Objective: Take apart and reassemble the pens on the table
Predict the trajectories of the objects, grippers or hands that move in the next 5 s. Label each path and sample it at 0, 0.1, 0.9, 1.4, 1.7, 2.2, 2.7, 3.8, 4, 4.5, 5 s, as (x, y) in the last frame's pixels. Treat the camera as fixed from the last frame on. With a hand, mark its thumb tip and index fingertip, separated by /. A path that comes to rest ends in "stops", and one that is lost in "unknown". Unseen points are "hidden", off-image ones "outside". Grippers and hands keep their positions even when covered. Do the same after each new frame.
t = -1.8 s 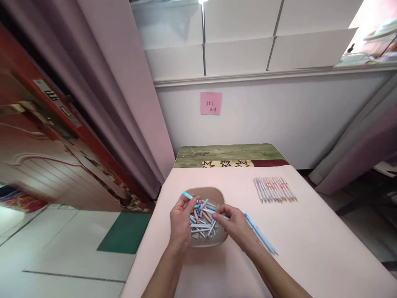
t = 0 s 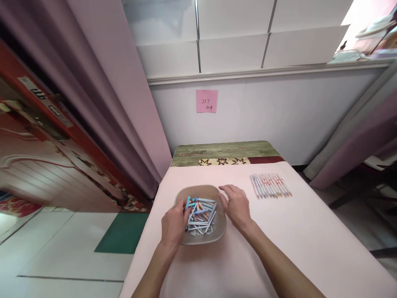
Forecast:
lavender pen with blue cap: hidden hidden (256, 228) (256, 226) (230, 213) (200, 209) (196, 201) (210, 198) (210, 200) (210, 200) hidden
left hand: (189, 207)/(187, 206) (188, 210)/(186, 209) (202, 209)/(203, 207) (203, 210)/(202, 208) (217, 208)/(217, 200) (198, 202)/(199, 197) (194, 195)/(192, 194) (188, 193)/(186, 191) (188, 204)/(189, 200) (186, 207)/(188, 198) (177, 216)/(177, 215)
right hand: (222, 193)/(220, 189) (242, 199)/(240, 199) (256, 215)/(255, 220) (258, 224)/(258, 229) (231, 209)/(229, 214) (202, 202)/(199, 214) (195, 209)/(201, 211) (212, 200)/(213, 200) (213, 202)/(210, 200) (212, 202)/(208, 196) (256, 215)/(257, 219)

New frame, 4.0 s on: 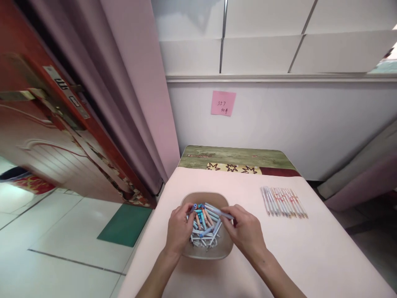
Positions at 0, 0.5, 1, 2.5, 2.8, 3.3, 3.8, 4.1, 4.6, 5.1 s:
pale blue pen with turquoise cap: (266, 251) (266, 251) (266, 251) (212, 198) (212, 199) (229, 201) (223, 202) (224, 203) hidden hidden
light blue pen: (263, 251) (263, 251) (263, 251) hidden hidden hidden hidden hidden hidden (261, 243)
left hand: (196, 213)/(197, 209) (194, 216)/(196, 206) (183, 223)/(182, 221) (209, 191)/(208, 191) (211, 193)/(208, 192) (205, 201)/(206, 198) (205, 203)/(203, 194) (209, 205)/(209, 200) (198, 199)/(195, 193) (202, 203)/(201, 200)
right hand: (224, 216)/(221, 213) (222, 216)/(219, 208) (267, 236)/(268, 239) (218, 201)/(217, 211) (220, 202)/(217, 215) (228, 203)/(230, 207) (223, 205)/(225, 205) (226, 206)/(227, 206) (236, 202)/(234, 196) (270, 247)/(268, 252)

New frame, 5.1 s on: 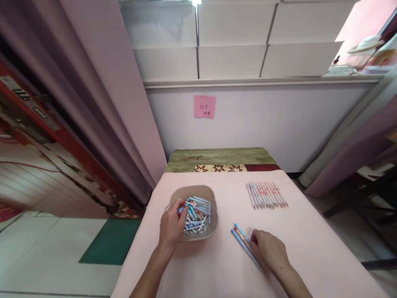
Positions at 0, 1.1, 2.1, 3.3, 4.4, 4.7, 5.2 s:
light blue pen: (246, 238) (196, 214) (196, 208) (204, 207) hidden hidden hidden
peach pen: (245, 240) hidden hidden hidden (248, 243) (226, 216) (196, 209)
left hand: (188, 206)/(188, 203) (195, 204)/(196, 202) (193, 201)/(192, 200) (184, 210)/(183, 209) (186, 212)/(184, 209) (207, 218)/(207, 208) (197, 207)/(197, 204)
right hand: (256, 240)/(255, 245) (200, 217)/(195, 234) (197, 218)/(206, 219) (210, 210)/(208, 209) (260, 255)/(260, 257) (230, 224)/(231, 231) (203, 215)/(199, 226)

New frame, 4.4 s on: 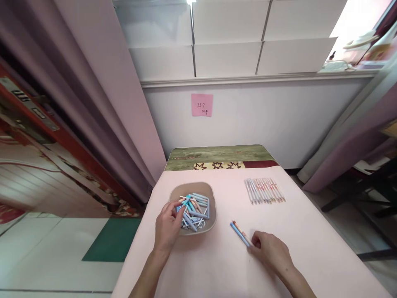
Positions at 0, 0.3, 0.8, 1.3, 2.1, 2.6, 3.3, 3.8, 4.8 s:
peach pen: (245, 237) (223, 210) (193, 205) (192, 205) (195, 205) (200, 207) (206, 199) (196, 206) (201, 214)
left hand: (184, 208)/(183, 205) (204, 212)/(204, 204) (194, 202)/(195, 200) (191, 201)/(193, 199) (192, 200)/(192, 199) (187, 198)/(187, 196) (185, 208)/(187, 204) (189, 207)/(191, 207) (172, 204)/(167, 196)
right hand: (256, 248)/(257, 249) (227, 218)/(227, 224) (200, 210)/(197, 220) (199, 207)/(197, 216) (198, 213)/(204, 213) (204, 211)/(207, 213) (208, 203)/(204, 197) (202, 208)/(196, 200) (222, 203)/(221, 200)

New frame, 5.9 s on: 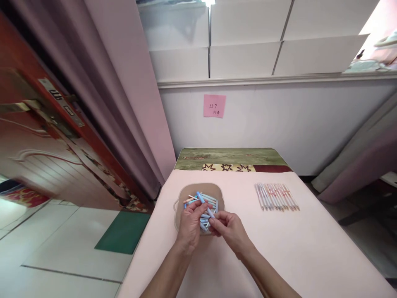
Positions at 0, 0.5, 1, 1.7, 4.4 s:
blue pen: (207, 209) (204, 203) (211, 207) (216, 196) hidden
bunch of white patterned pens: (276, 197) (276, 197) (276, 197) (276, 197) (256, 199)
left hand: (208, 204)/(207, 202) (202, 197)/(201, 196) (187, 192)/(186, 192) (190, 204)/(190, 203) (258, 201)/(256, 199)
right hand: (210, 219)/(210, 225) (208, 211)/(212, 213) (210, 210)/(213, 212) (220, 199)/(215, 193) (253, 195)/(258, 197)

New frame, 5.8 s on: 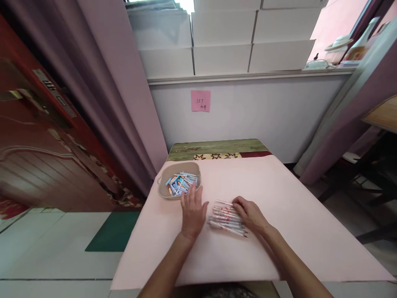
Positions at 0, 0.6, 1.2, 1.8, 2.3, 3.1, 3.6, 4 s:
white and pink pen: hidden (222, 185) (215, 178) (218, 177) (217, 179) (213, 176) (219, 186) (208, 184)
left hand: (205, 204)/(202, 189) (208, 198)/(207, 191) (215, 174)/(215, 173) (218, 172)/(215, 173) (217, 173)/(213, 175) (206, 171)/(204, 171) (219, 188)/(216, 193) (209, 190)/(208, 192)
right hand: (236, 205)/(233, 209) (228, 188)/(227, 191) (222, 180)/(217, 190) (223, 181)/(224, 185) (224, 178)/(223, 187) (228, 181)/(230, 184) (230, 181)/(229, 183) (224, 185)/(223, 184)

